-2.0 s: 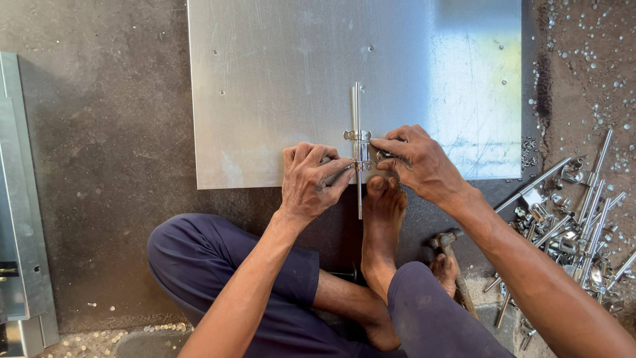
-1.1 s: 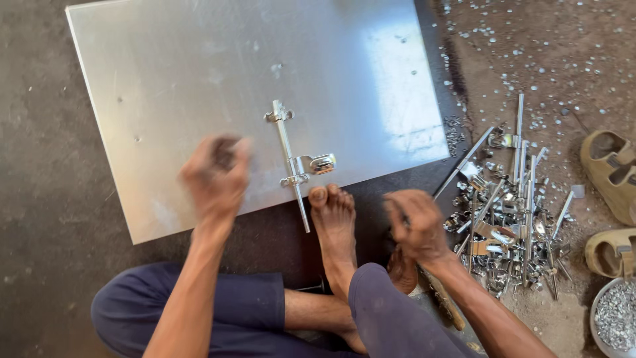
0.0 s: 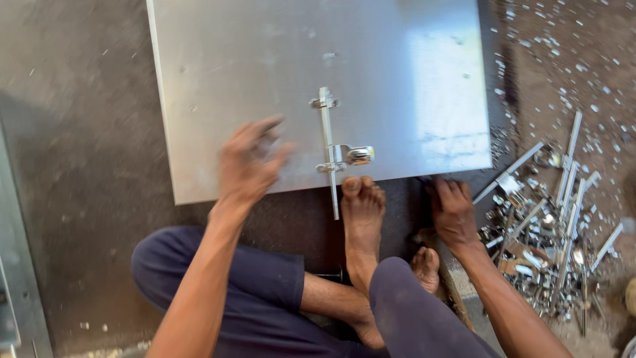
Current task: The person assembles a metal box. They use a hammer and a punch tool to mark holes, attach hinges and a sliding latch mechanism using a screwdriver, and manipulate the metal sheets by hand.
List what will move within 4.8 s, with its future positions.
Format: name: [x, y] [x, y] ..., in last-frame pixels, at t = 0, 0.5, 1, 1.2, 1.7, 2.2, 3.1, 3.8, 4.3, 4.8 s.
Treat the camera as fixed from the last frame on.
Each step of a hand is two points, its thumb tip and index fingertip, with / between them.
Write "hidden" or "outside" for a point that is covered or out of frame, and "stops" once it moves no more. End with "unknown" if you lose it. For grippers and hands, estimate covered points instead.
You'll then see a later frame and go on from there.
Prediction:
sliding latch bolt with hasp: [330, 153] [327, 151] [326, 149] [326, 149] [324, 151] [320, 148] [314, 151] [314, 151] [302, 156] [312, 139]
dark red marking pen: hidden [390, 176] [333, 168] [328, 168] [315, 171] [309, 168] [302, 99] [370, 144] [307, 166] [356, 164]
left hand: [286, 146]/[276, 118] [327, 164]/[318, 84] [327, 163]/[317, 85] [327, 163]/[318, 85] [326, 162]/[316, 87] [325, 162]/[314, 86] [323, 162]/[315, 89] [325, 161]/[313, 86] [296, 135]/[301, 137] [352, 166]/[352, 148]
right hand: [434, 194]/[433, 174] [392, 182]/[393, 172] [343, 172]/[341, 161] [337, 172]/[338, 159] [327, 173]/[325, 163] [323, 159]/[323, 153] [319, 100]/[317, 97] [375, 138]/[372, 141] [340, 170]/[334, 163] [366, 167]/[365, 157]

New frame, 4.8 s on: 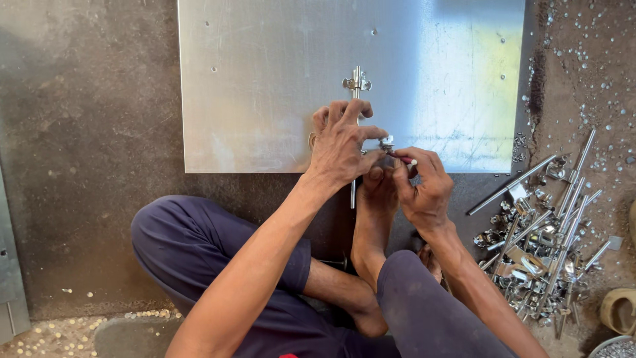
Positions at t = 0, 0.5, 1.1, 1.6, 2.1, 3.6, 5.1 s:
sheet metal box lid: [350, 76] [350, 76] [350, 76] [350, 76] [363, 63] [374, 75] [374, 75]
sliding latch bolt with hasp: [355, 124] [359, 123] [359, 129] [326, 207] [310, 200] stops
small chrome latch staple: [387, 143] [387, 144] [387, 141] [425, 185] [432, 171] hidden hidden
dark red marking pen: [403, 158] [413, 150] [422, 188] [434, 186] stops
wooden-handled hammer: [437, 271] [437, 271] [437, 271] [437, 271] [437, 271] [453, 270] [484, 243]
flat-headed steel punch: [334, 262] [334, 262] [334, 262] [334, 262] [334, 262] [335, 197] [390, 141]
left hand: [382, 157]/[385, 139] [383, 158]/[383, 140] [374, 139]/[361, 92] [317, 211]/[344, 193] [300, 165]/[305, 166] [330, 213]/[332, 205] [376, 150]/[385, 136]
right hand: [399, 161]/[400, 151] [405, 151]/[405, 144] [418, 190]/[423, 187] [424, 186]/[425, 183] [488, 169]/[477, 168] [466, 278]/[472, 276] [466, 267]/[460, 275]

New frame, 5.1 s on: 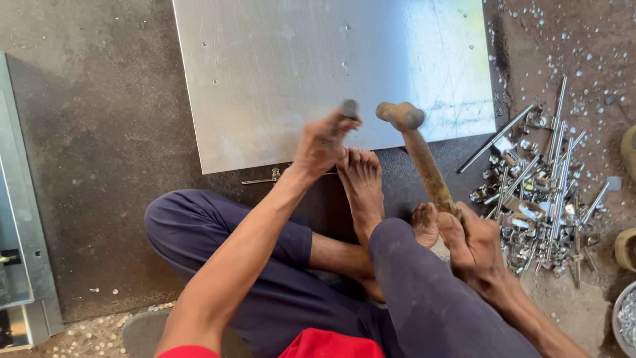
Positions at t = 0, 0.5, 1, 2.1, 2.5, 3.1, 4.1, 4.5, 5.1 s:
wooden-handled hammer: [427, 171] [414, 168] [425, 163] [460, 153] [505, 170] [488, 102] [368, 134] [431, 95] [398, 121]
flat-headed steel punch: [349, 113] [364, 125] [354, 82] [401, 87] [407, 93] [262, 62] [284, 49] [314, 66] [309, 57]
left hand: [344, 128]/[348, 113] [354, 128]/[358, 119] [358, 93]/[360, 88] [380, 109]/[386, 96] [384, 116]/[386, 107] [264, 103]/[264, 75] [306, 72]/[309, 64] [324, 92]/[326, 76] [325, 82]/[329, 73]
right hand: [444, 218]/[445, 229] [444, 213]/[447, 226] [436, 200]/[437, 216] [463, 203]/[458, 222] [482, 205]/[470, 218] [472, 149]/[476, 166] [387, 164]/[402, 182] [431, 156]/[431, 176] [413, 161]/[422, 183]

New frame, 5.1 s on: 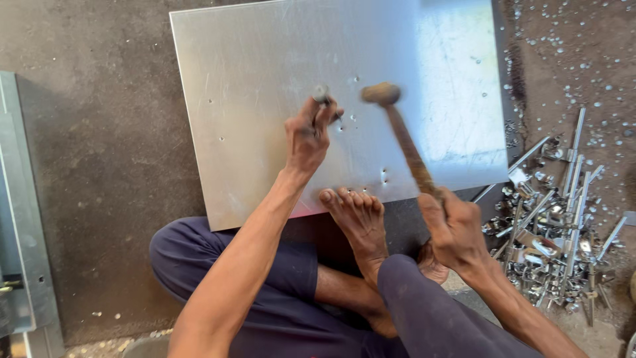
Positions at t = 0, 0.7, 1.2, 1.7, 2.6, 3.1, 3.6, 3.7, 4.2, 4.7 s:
small chrome bolt guide bracket: hidden hidden hidden hidden hidden [248, 208] [368, 184] [368, 178] [383, 174] [401, 175]
wooden-handled hammer: [409, 151] [464, 146] [444, 239] [453, 229] stops
flat-headed steel punch: [326, 101] [362, 96] [303, 234] [327, 242] [373, 258] stops
left hand: [335, 107]/[340, 99] [352, 108]/[353, 99] [303, 236]/[302, 225] [293, 212]/[280, 180] [253, 221]/[264, 202] [249, 219]/[241, 205] [363, 195]/[361, 185] [364, 193]/[362, 181] [379, 183]/[378, 167] [396, 189]/[395, 175]
right hand: [425, 194]/[433, 214] [431, 198]/[429, 197] [466, 265]/[481, 266] [440, 183]/[437, 169] [499, 161]/[506, 157] [500, 163]/[503, 158] [495, 162]/[499, 159] [496, 162]/[501, 160] [399, 190]/[402, 182] [407, 194]/[411, 186]

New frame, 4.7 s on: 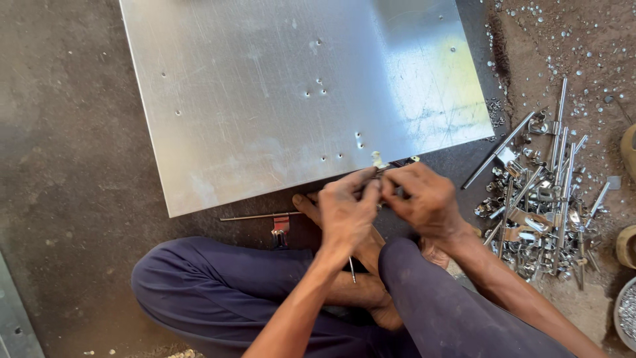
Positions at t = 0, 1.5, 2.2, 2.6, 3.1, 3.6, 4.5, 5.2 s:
sheet metal box lid: [304, 87] [304, 87] [304, 87] [304, 87] [304, 87] [250, 114] [283, 128] [261, 63]
small chrome bolt guide bracket: [379, 167] [374, 181] [371, 193] [354, 180] [322, 159] [311, 166] hidden hidden
left hand: [375, 181]/[373, 167] [373, 194]/[371, 185] [363, 204]/[365, 194] [342, 186]/[342, 177] [314, 157]/[309, 153] [202, 205]/[201, 197] [289, 192]/[294, 185] [282, 109]/[293, 111]
right hand: [386, 186]/[389, 177] [428, 191]/[425, 181] [382, 197]/[381, 191] [367, 180]/[366, 171] [334, 153]/[334, 145] [315, 186]/[306, 163] [381, 161]/[359, 161] [312, 152]/[333, 109]

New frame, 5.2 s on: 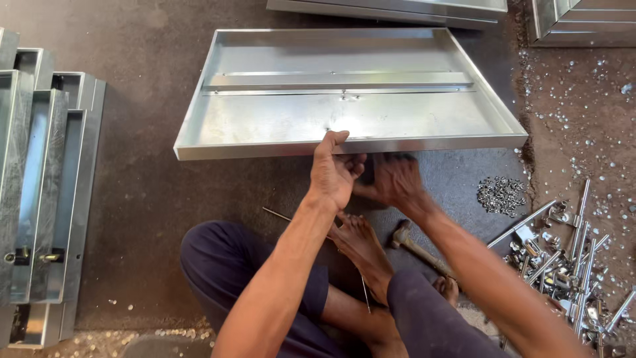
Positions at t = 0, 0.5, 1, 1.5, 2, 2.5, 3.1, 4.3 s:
sheet metal box lid: [343, 92] [341, 111] [340, 113] [334, 111] [330, 117] [337, 117] [358, 107] [378, 109]
wooden-handled hammer: [425, 256] [425, 256] [429, 251] [443, 252] [390, 206] [497, 261] [448, 133] [421, 214]
left hand: [343, 135]/[350, 140] [347, 189]/[341, 192] [350, 191]/[350, 187] [349, 192]/[343, 181] [348, 193]/[343, 177] [348, 198]/[334, 178] [352, 174]/[350, 179] [361, 191]/[346, 173]
right hand: [355, 181]/[379, 152] [436, 187]/[441, 186] [440, 251]/[448, 239] [459, 289]/[460, 276] [408, 238]/[410, 236] [436, 241]/[437, 244] [422, 178]/[436, 175] [423, 257]/[426, 261]

